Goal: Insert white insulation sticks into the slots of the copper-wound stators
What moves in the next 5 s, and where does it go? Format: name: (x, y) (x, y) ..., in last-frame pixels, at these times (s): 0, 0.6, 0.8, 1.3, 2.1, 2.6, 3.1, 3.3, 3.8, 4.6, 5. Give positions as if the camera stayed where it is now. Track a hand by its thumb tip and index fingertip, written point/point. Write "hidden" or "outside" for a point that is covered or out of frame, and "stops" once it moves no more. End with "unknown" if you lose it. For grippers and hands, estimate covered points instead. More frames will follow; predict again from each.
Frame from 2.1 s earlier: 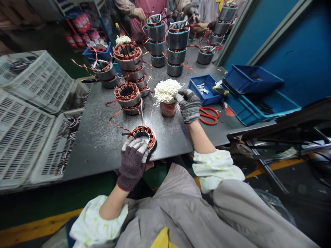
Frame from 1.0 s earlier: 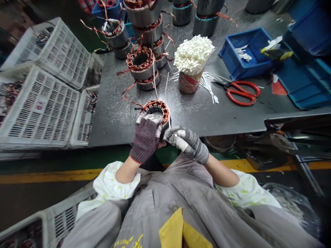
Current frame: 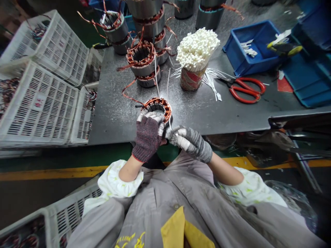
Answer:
copper-wound stator: (157, 113) (158, 114) (158, 113) (155, 113) (153, 113) (153, 113) (153, 114) (153, 114) (165, 119) (163, 113) (163, 113)
red-handled scissors: (241, 87) (241, 87) (241, 87) (241, 87) (241, 87) (241, 87) (241, 87) (241, 87) (241, 87) (218, 118) (191, 121)
white insulation stick: (170, 123) (170, 131) (170, 131) (163, 121) (167, 123) (169, 120) (168, 123) (169, 122) (172, 119) (167, 112) (164, 112)
left hand: (163, 127)/(163, 119) (162, 130)/(164, 119) (162, 130)/(164, 119) (159, 123)/(156, 110) (162, 123)/(165, 117) (164, 127)/(167, 120) (162, 127)/(164, 119) (160, 126)/(161, 121) (171, 131)/(169, 128) (163, 124)/(162, 123) (162, 126)/(162, 124)
right hand: (176, 137)/(172, 141) (180, 144)/(176, 151) (180, 143)/(177, 150) (171, 136)/(164, 135) (169, 124)/(170, 125) (167, 125)/(168, 124) (168, 122)/(169, 126) unknown

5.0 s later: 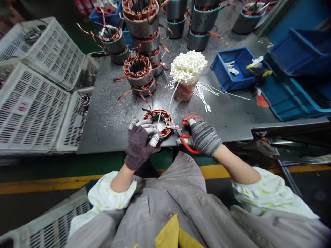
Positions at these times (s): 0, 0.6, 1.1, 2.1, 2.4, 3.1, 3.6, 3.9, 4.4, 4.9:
copper-wound stator: (158, 124) (156, 125) (155, 126) (110, 103) stops
copper-wound stator: (139, 71) (139, 71) (139, 71) (138, 73) (138, 76) (158, 129) (155, 128) (156, 126) (155, 127) (157, 124)
red-handled scissors: (184, 131) (193, 132) (195, 131) (193, 113) stops
white insulation stick: (159, 121) (151, 121) (150, 122) hidden hidden hidden hidden hidden hidden hidden
white insulation stick: hidden hidden hidden hidden hidden hidden hidden hidden (203, 76) (170, 144)
left hand: (157, 135)/(156, 133) (150, 135)/(153, 130) (156, 139)/(155, 128) (143, 85)/(141, 72) (145, 81)/(145, 73) (144, 125)/(153, 122) (158, 159)/(164, 155) (158, 141)/(162, 133) (157, 140)/(162, 132) (159, 136)/(160, 132)
right hand: (178, 138)/(185, 125) (184, 136)/(192, 126) (187, 134)/(198, 130) (169, 131)/(168, 126) (169, 131)/(167, 125) (179, 115)/(182, 114) (160, 141)/(157, 137) (183, 112)/(179, 112) (209, 77)/(207, 72) (184, 163)/(177, 165)

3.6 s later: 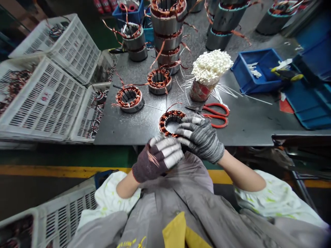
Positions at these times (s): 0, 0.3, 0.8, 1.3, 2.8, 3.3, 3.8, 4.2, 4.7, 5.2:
copper-wound stator: (173, 125) (174, 123) (174, 124) (176, 121) (176, 121) (175, 122) (181, 124) (180, 126) (179, 125) (173, 122)
white insulation stick: hidden hidden (230, 75) (188, 141) (186, 129) (185, 133) (197, 129) (206, 125) (204, 106) (198, 95)
left hand: (173, 156)/(180, 152) (174, 138)/(179, 131) (174, 137)/(179, 130) (176, 134)/(177, 130) (182, 136)/(185, 129) (180, 135)/(180, 128) (184, 142)/(185, 137) (173, 141)/(176, 135) (178, 143)/(182, 139) (173, 137)/(177, 132)
right hand: (177, 139)/(173, 134) (204, 111)/(198, 111) (238, 76)/(235, 71) (203, 162)/(195, 163) (183, 134)/(181, 134) (190, 134)/(190, 136) unknown

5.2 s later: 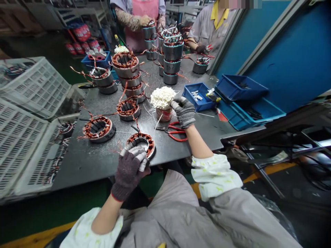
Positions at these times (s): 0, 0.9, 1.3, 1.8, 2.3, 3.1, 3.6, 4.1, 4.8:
white insulation stick: (159, 120) (137, 124) (158, 123) (158, 122) (157, 125) (157, 125) (158, 124) (163, 122) (164, 139)
white insulation stick: hidden (180, 110) (155, 160) (147, 155) (147, 150) (152, 158) (161, 153) hidden hidden
left hand: (145, 160)/(147, 155) (143, 156)/(146, 149) (144, 157)/(146, 151) (142, 156)/(139, 144) (145, 156)/(147, 151) (147, 155)/(148, 149) (146, 155)/(146, 151) (148, 155)/(145, 153) (133, 162)/(137, 153)
right hand: (171, 101)/(173, 101) (184, 108)/(182, 108) (170, 181)/(167, 180) (153, 160)/(152, 159) (149, 155)/(150, 154) (157, 145)/(160, 151) (169, 140)/(164, 137) (142, 143)/(143, 142) (144, 148)/(143, 149)

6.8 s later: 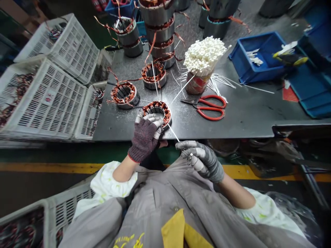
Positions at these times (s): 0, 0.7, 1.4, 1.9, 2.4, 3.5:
white insulation stick: (174, 133) (170, 135) (168, 135) (169, 134) (162, 125) (166, 127)
right hand: (189, 156)/(182, 157) (181, 152)/(176, 154) (177, 151)/(172, 152) (180, 150)/(174, 152) (169, 135)/(164, 137) (166, 127)/(168, 129)

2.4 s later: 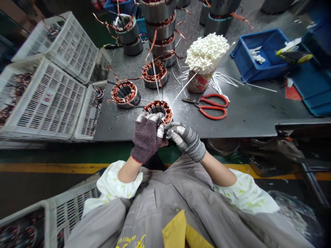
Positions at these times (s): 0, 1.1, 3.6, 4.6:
copper-wound stator: (158, 114) (157, 116) (166, 118) (165, 116)
red-handled scissors: (208, 105) (208, 105) hidden (191, 124)
white insulation stick: (156, 78) (156, 81) (200, 113) hidden
white insulation stick: (164, 124) (168, 127) (165, 124) (163, 116)
left hand: (163, 129)/(163, 116) (164, 128)/(168, 119) (161, 129)/(160, 120) (162, 128)/(162, 124)
right hand: (171, 134)/(166, 136) (168, 127)/(170, 128) unknown

